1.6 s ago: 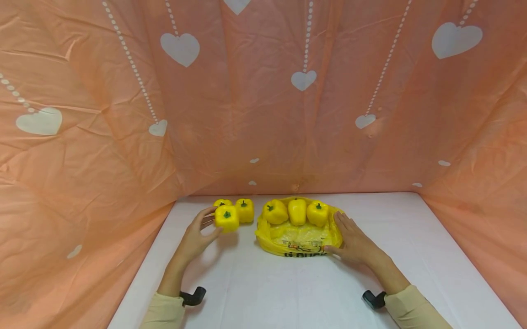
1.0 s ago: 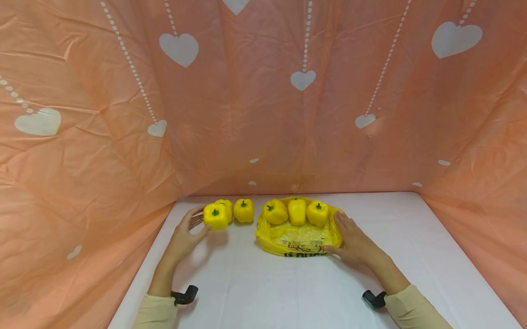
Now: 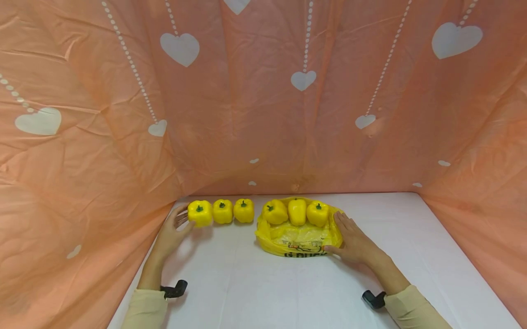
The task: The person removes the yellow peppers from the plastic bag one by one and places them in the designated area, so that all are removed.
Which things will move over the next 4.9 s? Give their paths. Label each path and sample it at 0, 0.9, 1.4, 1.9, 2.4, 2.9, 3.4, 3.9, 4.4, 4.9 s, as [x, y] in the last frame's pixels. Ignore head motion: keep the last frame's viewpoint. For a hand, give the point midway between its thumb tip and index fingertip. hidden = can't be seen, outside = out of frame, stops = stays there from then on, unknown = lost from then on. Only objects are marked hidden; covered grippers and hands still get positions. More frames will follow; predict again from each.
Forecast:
left hand: [188, 213] [189, 212] [191, 211] [191, 211] [191, 212] [189, 211] [187, 208] [197, 203] [213, 204] [228, 207]

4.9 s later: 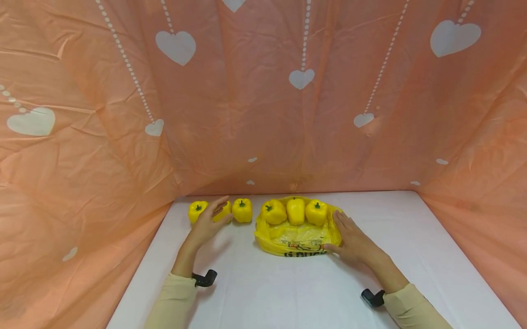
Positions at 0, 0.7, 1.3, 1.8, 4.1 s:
left hand: [227, 207] [249, 207] [261, 206] [265, 205] [267, 209]

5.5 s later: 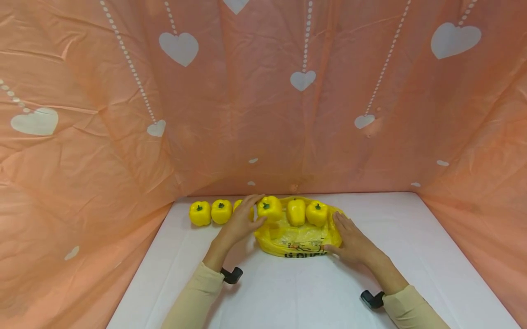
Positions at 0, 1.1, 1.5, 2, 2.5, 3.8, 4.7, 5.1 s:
yellow bell pepper: [269, 208] [250, 212] [246, 214] [242, 218] [240, 223] [243, 230] stops
left hand: [263, 207] [245, 211] [240, 213] [235, 217] [234, 221] [236, 227] [236, 226] [239, 223]

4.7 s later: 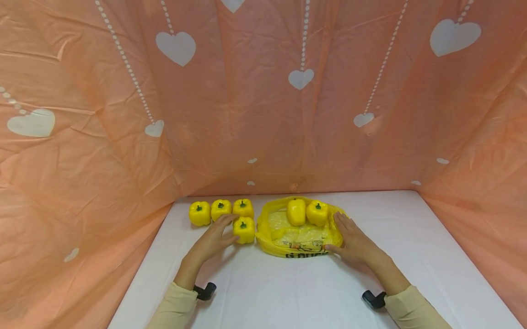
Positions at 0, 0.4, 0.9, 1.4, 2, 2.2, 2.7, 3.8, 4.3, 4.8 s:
left hand: [235, 227] [239, 224] [250, 221] [262, 218] [272, 214] [276, 213] [281, 211] [290, 206] stops

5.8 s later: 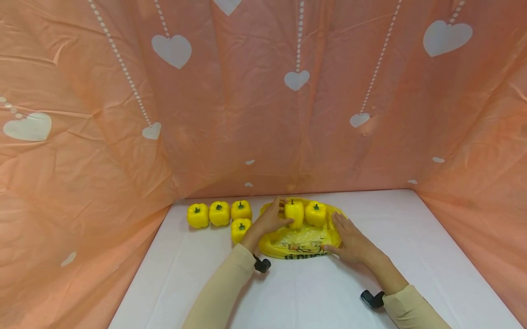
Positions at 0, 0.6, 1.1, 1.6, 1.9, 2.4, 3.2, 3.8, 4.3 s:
yellow bell pepper: [295, 214] [293, 212] [289, 209] [279, 208] [274, 208] [261, 206] [239, 208] [225, 212] [219, 214]
left hand: [288, 211] [285, 210] [281, 208] [271, 208] [265, 208] [253, 207] [231, 208] [216, 211] [209, 215]

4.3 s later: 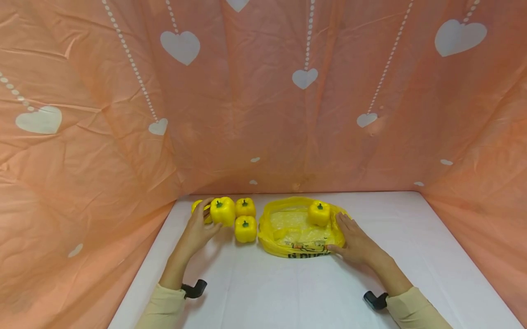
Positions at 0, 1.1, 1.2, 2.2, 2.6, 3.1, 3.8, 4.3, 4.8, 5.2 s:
yellow bell pepper: [223, 211] [222, 225] stops
left hand: [213, 212] [213, 225] [213, 225] [214, 229] [213, 229] [213, 227] [224, 220] [242, 217] [259, 216] [273, 215]

